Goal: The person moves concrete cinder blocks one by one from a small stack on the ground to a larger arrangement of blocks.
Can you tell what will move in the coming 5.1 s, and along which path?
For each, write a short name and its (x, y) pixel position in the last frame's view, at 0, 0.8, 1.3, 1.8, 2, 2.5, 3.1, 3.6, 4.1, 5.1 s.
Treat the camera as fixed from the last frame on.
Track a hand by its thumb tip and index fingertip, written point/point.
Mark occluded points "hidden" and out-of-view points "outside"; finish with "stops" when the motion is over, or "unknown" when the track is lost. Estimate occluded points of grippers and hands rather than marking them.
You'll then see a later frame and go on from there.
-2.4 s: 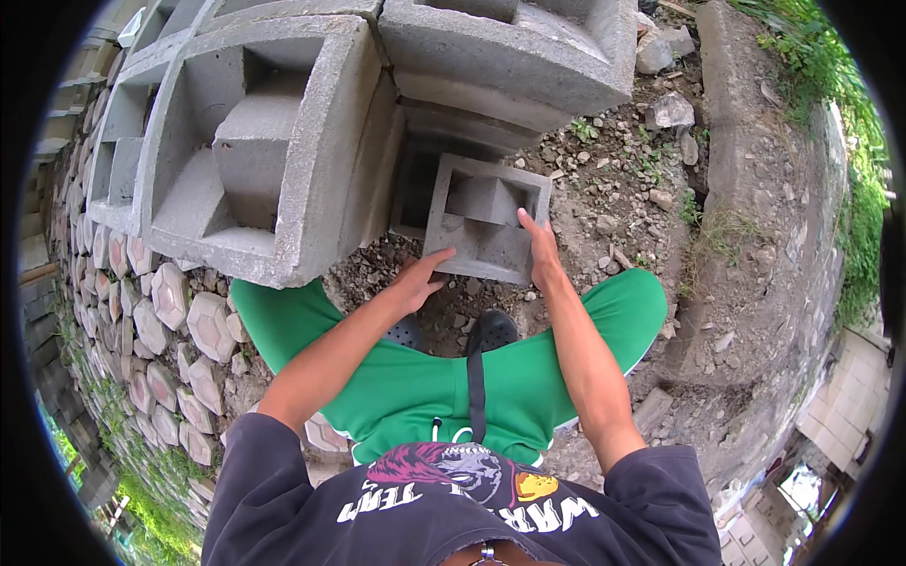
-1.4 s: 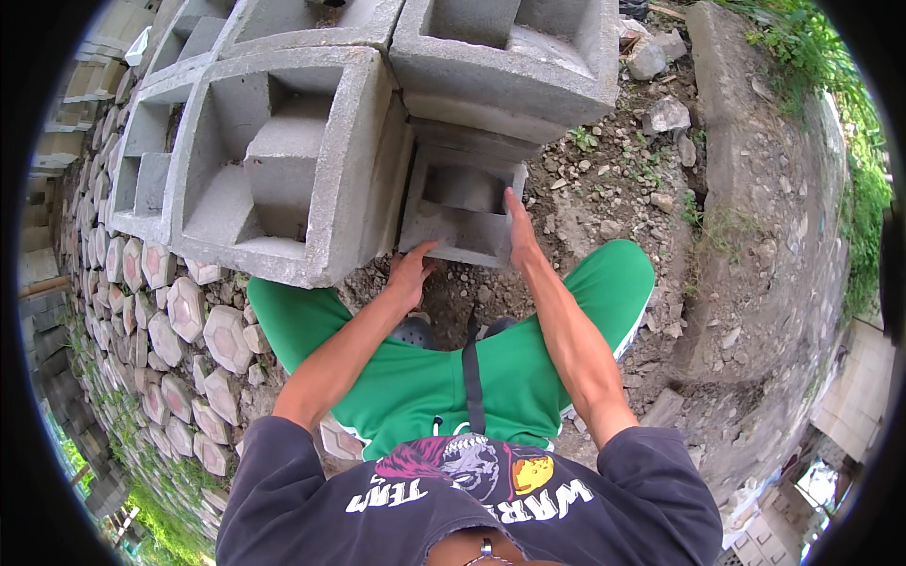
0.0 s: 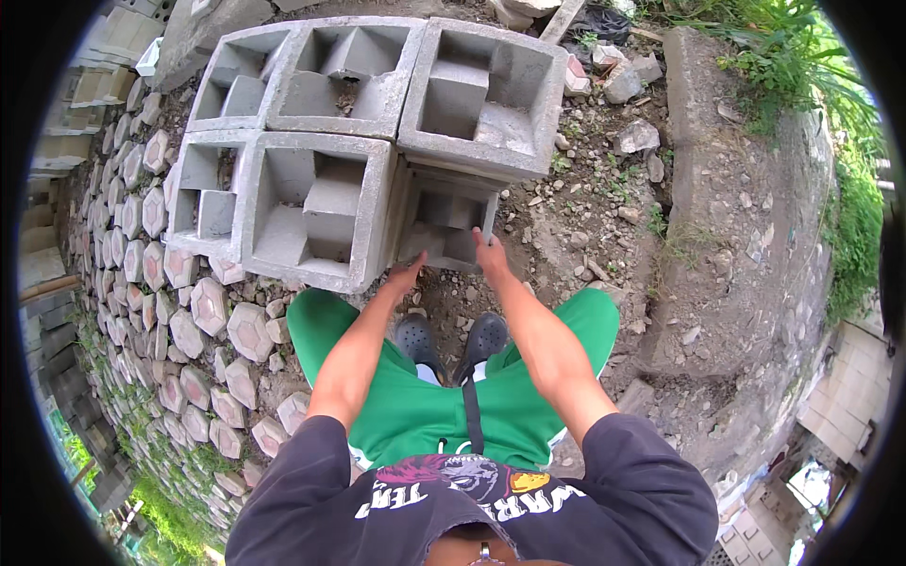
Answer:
left hand: (426, 258)/(414, 263) (533, 487)/(494, 412) (694, 485)/(701, 411) (698, 553)/(731, 507) outside/(692, 538) outside outside outside outside outside
right hand: (473, 230)/(480, 234) (606, 451)/(621, 386) (712, 476)/(715, 428) (673, 565)/(674, 541) outside outside outside outside outside outside

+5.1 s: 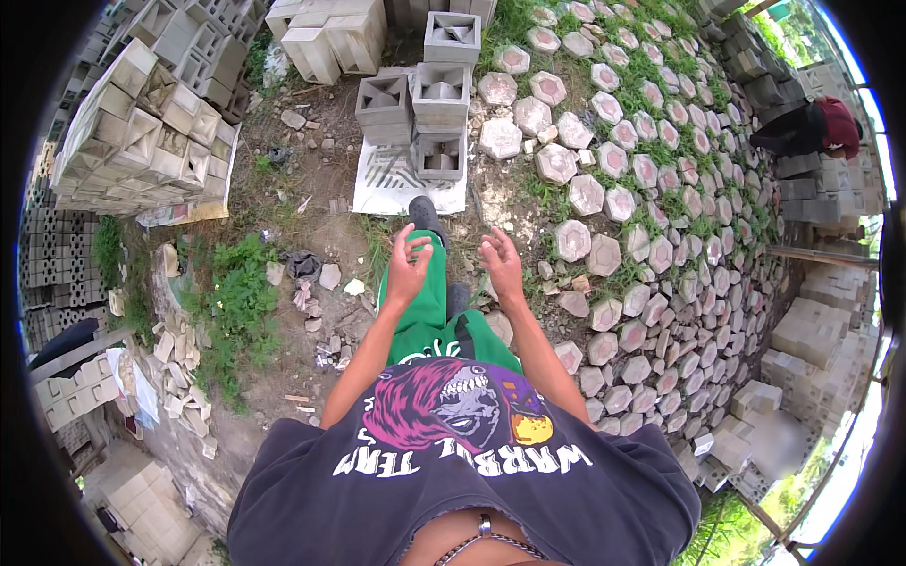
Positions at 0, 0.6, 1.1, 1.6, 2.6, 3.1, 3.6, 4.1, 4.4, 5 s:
light gray square concrete block: (442, 89) (442, 89) (442, 89) (442, 89) (444, 98) (443, 83) (439, 43) (420, 36) (339, 79) (282, 276)
left hand: (430, 247)/(413, 224) (418, 117)/(406, 101) (427, 92)/(414, 87) (437, 86)/(421, 78) (424, 101)/(419, 94) (420, 90)/(417, 83) (409, 49)/(405, 40) (393, 54)/(383, 47) (331, 117)/(315, 116) (308, 305)/(293, 315)
right hand: (486, 243)/(493, 228) (474, 125)/(484, 119) (469, 86)/(477, 84) (466, 83)/(476, 82) (456, 92)/(473, 92) (459, 74)/(474, 73) (466, 29)/(483, 33) (440, 16)/(448, 14) (346, 46)/(346, 41) (256, 250)/(250, 241)

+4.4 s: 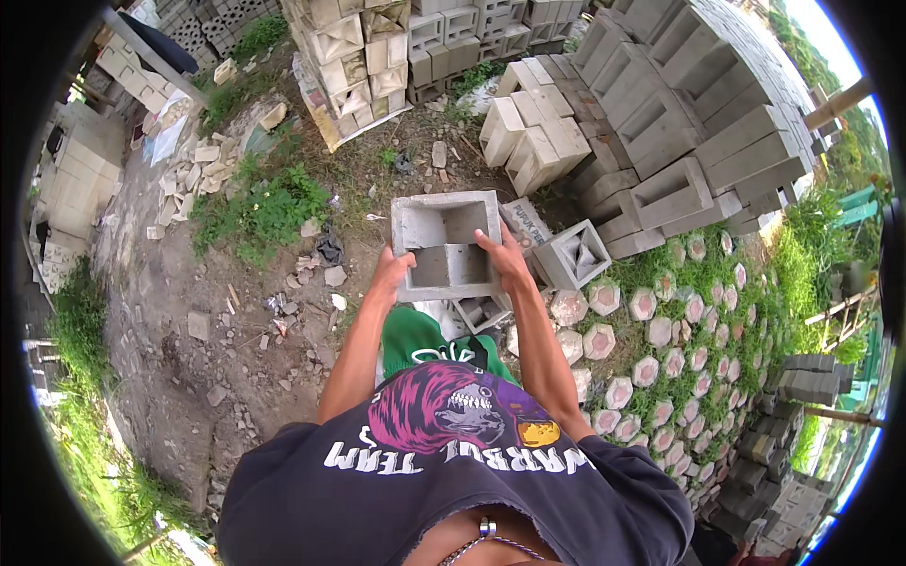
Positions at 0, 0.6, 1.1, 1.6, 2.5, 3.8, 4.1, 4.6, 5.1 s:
light gray square concrete block: (447, 245) (288, 304) (257, 365) (241, 401) (230, 459) (225, 515) (229, 525) (235, 530) (260, 507)
left hand: (411, 265)/(410, 243) (282, 337)/(272, 322) (265, 396)/(255, 398) (254, 420)/(249, 431) (240, 472)/(242, 479) (233, 525)/(241, 529) (238, 535)/(243, 537) (244, 540)/(250, 542) (267, 514)/(270, 515)
right hand: (474, 234)/(489, 216) (288, 279)/(295, 257) (243, 344)/(244, 332) (223, 388)/(225, 382) (215, 450)/(216, 445) (213, 511)/(213, 504) (217, 521)/(217, 514) (224, 526)/(223, 520) (251, 503)/(250, 499)

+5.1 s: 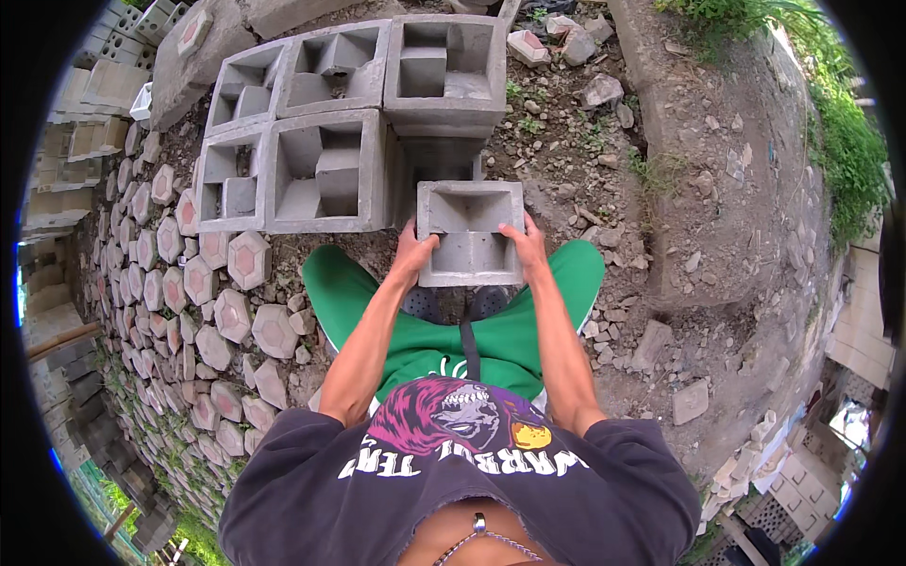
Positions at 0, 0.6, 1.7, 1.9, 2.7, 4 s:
light gray square concrete block: (470, 233) (466, 210) (464, 189) (462, 189) (444, 188) (442, 185)
left hand: (438, 243)/(432, 217) (437, 218)/(434, 202) (437, 214)/(442, 214) (444, 212)/(443, 208) (425, 212)/(425, 211) (405, 289)/(435, 331)
right hand: (501, 228)/(513, 207) (494, 206)/(501, 191) (504, 179)/(505, 169) (496, 178)/(504, 164) (478, 173)/(489, 160) (525, 306)/(516, 268)

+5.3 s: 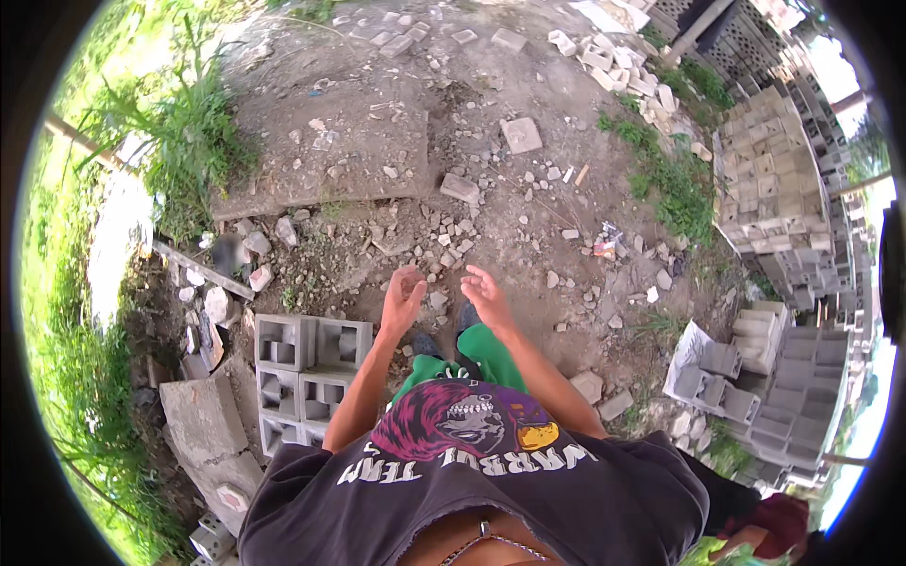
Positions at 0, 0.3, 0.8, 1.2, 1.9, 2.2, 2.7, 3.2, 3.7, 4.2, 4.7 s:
left hand: (426, 285)/(417, 269) (525, 283)/(523, 266) (634, 298)/(634, 286) (662, 315)/(664, 307) unknown
right hand: (466, 286)/(469, 268) (553, 299)/(563, 286) (645, 324)/(651, 320) (664, 341)/(667, 343) (715, 358)/(713, 365) (727, 385)/(724, 391) (746, 404)/(742, 409) (758, 401)/(753, 405) (764, 395)/(759, 399) (767, 379)/(762, 384) (763, 379)/(758, 383)

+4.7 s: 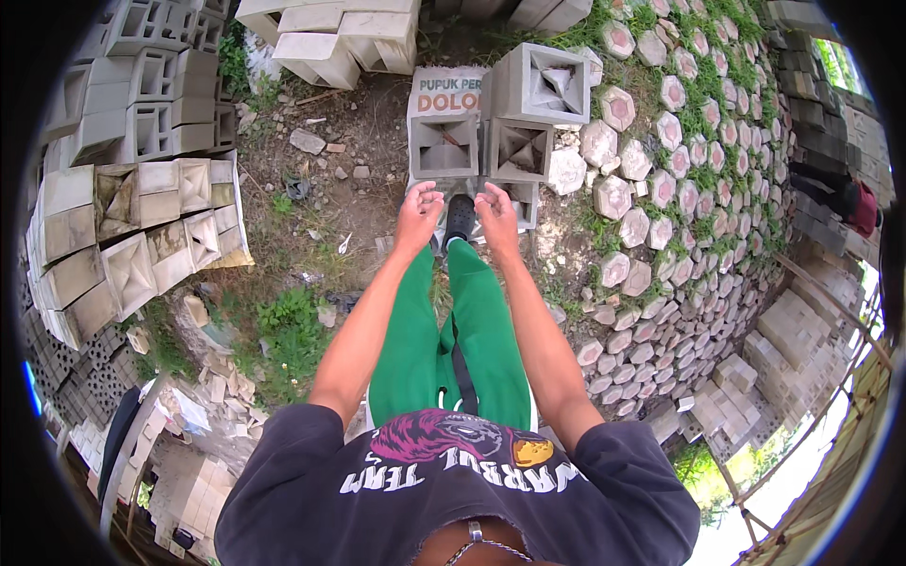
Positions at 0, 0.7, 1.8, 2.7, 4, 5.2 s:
dark gray square concrete block: (443, 146) (444, 152) (446, 195) (376, 245) (409, 461) (466, 478)
left hand: (440, 204)/(434, 188) (422, 159)/(409, 139) (408, 215)/(389, 172) (357, 296)/(319, 253) (439, 473)/(437, 474) (485, 476)/(501, 470)
right hand: (478, 200)/(486, 186) (463, 152)/(478, 140) (484, 213)/(494, 168) (435, 247)/(415, 180) (390, 453)/(375, 449) (444, 486)/(441, 479)

